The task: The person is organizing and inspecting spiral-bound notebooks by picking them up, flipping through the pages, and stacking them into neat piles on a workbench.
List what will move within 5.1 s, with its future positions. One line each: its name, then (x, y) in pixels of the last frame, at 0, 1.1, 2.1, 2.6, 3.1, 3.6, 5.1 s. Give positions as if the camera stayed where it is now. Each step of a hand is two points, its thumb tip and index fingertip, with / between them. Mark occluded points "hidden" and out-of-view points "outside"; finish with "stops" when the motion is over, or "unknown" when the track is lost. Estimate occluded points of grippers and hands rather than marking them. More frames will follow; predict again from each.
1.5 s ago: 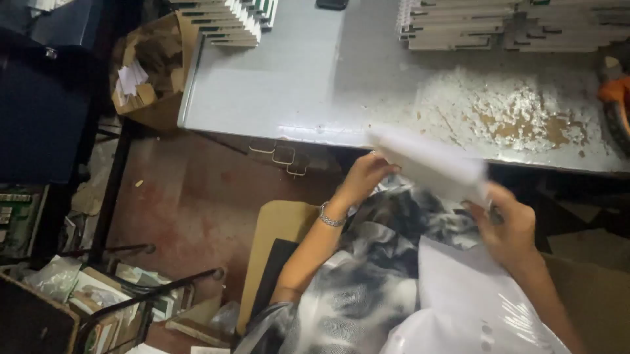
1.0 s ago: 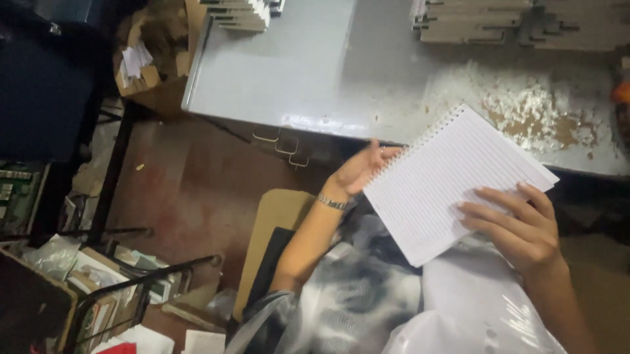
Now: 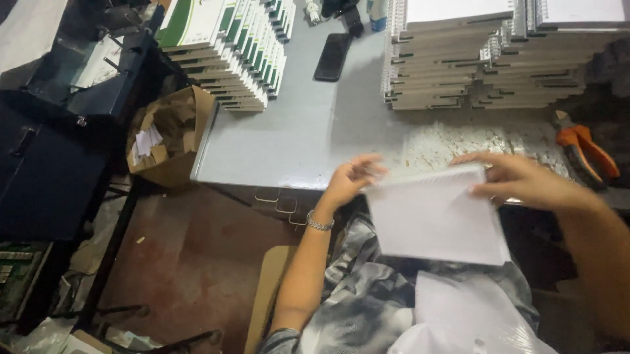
white lined spiral notebook: (436, 214) outside outside outside outside outside (392, 4)
tall stack of spiral notebooks: (438, 57) (438, 57) (438, 57) (452, 13) (446, 29) (422, 15) (394, 40)
left hand: (377, 179)/(382, 158) (368, 162)/(364, 157) (366, 161)/(363, 154) (383, 83)/(384, 81) (393, 65)/(394, 65) (383, 74)/(381, 57) (351, 63)/(358, 64)
right hand: (473, 194)/(453, 167) outside (519, 47)/(491, 67) (471, 108)/(473, 105) (469, 119)/(495, 113) (440, 118)/(462, 108) (436, 75)/(432, 80)

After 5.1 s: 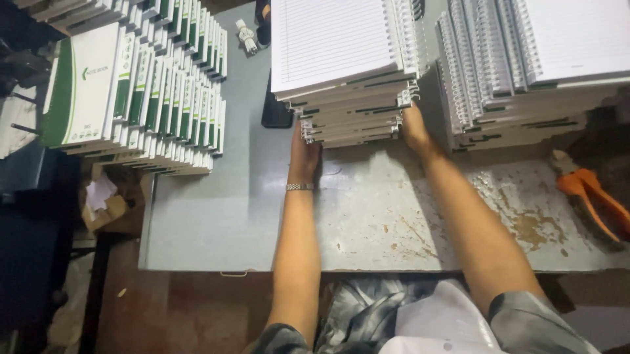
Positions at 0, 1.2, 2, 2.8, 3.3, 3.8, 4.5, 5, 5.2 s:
white lined spiral notebook: (337, 41) (307, 31) stops
tall stack of spiral notebooks: (346, 87) (322, 92) stops
stack of spiral notebooks: (532, 81) (532, 81) (527, 70) (478, 132) (404, 203) (304, 231) (262, 247) stops
white lined spiral notebook: (576, 39) (576, 39) (574, 14) (508, 93) (422, 174) (310, 207) (265, 215) stops
left hand: (302, 112)/(313, 108) (414, 136)/(408, 127) (450, 99)/(452, 95) (416, 157)/(411, 141) (353, 231)/(353, 216) (271, 249)/(273, 235) (195, 273)/(204, 249) (238, 299)/(209, 278) (246, 293)/(220, 277)
right hand: (403, 93)/(399, 96) (588, 110)/(593, 93) (543, 129)/(556, 100) (511, 160)/(507, 150) (456, 217)/(454, 211) (365, 240)/(360, 232) (317, 234)/(317, 220) (290, 263)/(313, 241) (299, 259)/(316, 238)

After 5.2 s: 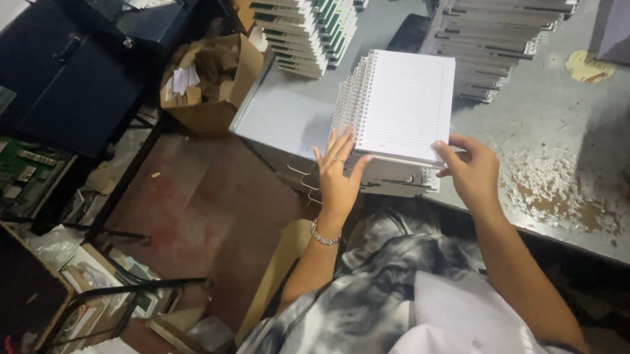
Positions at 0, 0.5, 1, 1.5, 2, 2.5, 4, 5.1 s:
white lined spiral notebook: (405, 106) (409, 104) (408, 105) (407, 107) (410, 121) (432, 65) outside outside
white lined spiral notebook: hidden hidden hidden hidden hidden (400, 126) (400, 126) (407, 96)
left hand: (372, 157)/(357, 136) (372, 159)/(358, 140) (367, 150)/(355, 135) (340, 147)/(349, 127) (349, 158)/(366, 146) (336, 146)/(342, 115) (328, 144)/(326, 131) (353, 153)/(361, 139)
right hand: (435, 143)/(447, 139) (440, 147)/(455, 132) (447, 147)/(456, 128) (450, 159)/(448, 133) (458, 171)/(463, 135) (488, 110)/(478, 76) outside (450, 135)/(462, 106)

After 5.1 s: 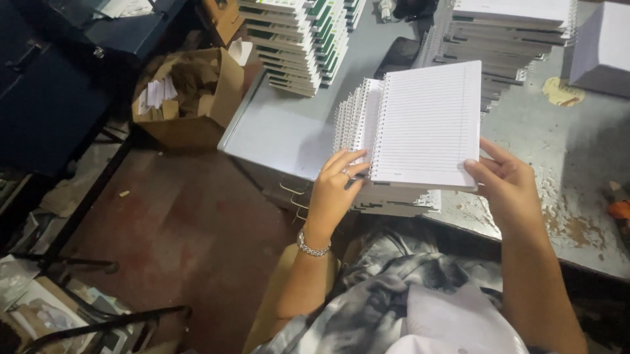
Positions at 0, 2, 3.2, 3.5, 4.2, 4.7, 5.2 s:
white lined spiral notebook: (426, 126) outside outside outside hidden hidden hidden
white lined spiral notebook: (369, 113) (369, 113) (418, 207) (396, 242) outside outside outside
left hand: (360, 178)/(370, 165) (358, 179)/(352, 145) (339, 192)/(336, 164) (341, 191)/(354, 177) (300, 155)/(308, 142) (302, 160)/(307, 147) (314, 165)/(315, 150)
right hand: (466, 165)/(472, 135) outside (446, 244)/(443, 204) (471, 247)/(456, 237) outside outside outside/(575, 4)

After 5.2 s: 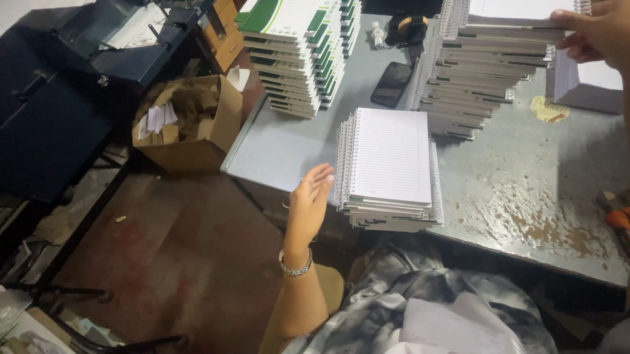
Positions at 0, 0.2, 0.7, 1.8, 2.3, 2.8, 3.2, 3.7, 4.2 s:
white lined spiral notebook: (391, 156) (391, 156) (396, 152) (430, 204) (541, 22) outside (511, 9) (516, 13) hidden
left hand: (330, 178)/(328, 165) (347, 184)/(342, 169) (370, 197)/(353, 173) (335, 186)/(352, 182) (340, 176)/(339, 160) (343, 181)/(343, 164) (348, 181)/(346, 165) (350, 183)/(346, 166) (355, 187)/(345, 169)
right hand: (552, 12)/(559, 27) (567, 1)/(567, 21) (419, 169)/(426, 163) (486, 225)/(453, 214) (488, 41)/(505, 40) outside/(518, 1) outside/(524, 1) outside/(519, 5) (445, 132)/(443, 153)

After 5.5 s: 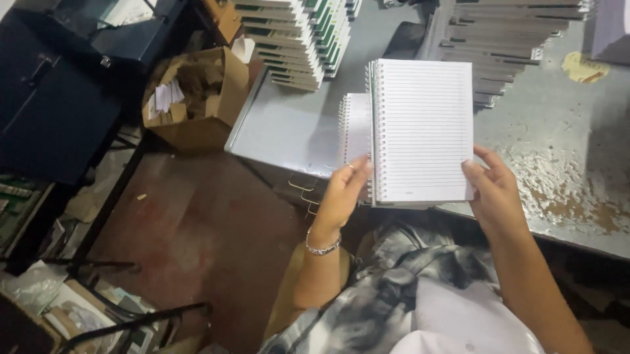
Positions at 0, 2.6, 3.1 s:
white lined spiral notebook: (358, 123) (358, 123) (373, 136)
left hand: (371, 165)/(378, 152) (341, 152)/(330, 142) (346, 151)/(337, 143)

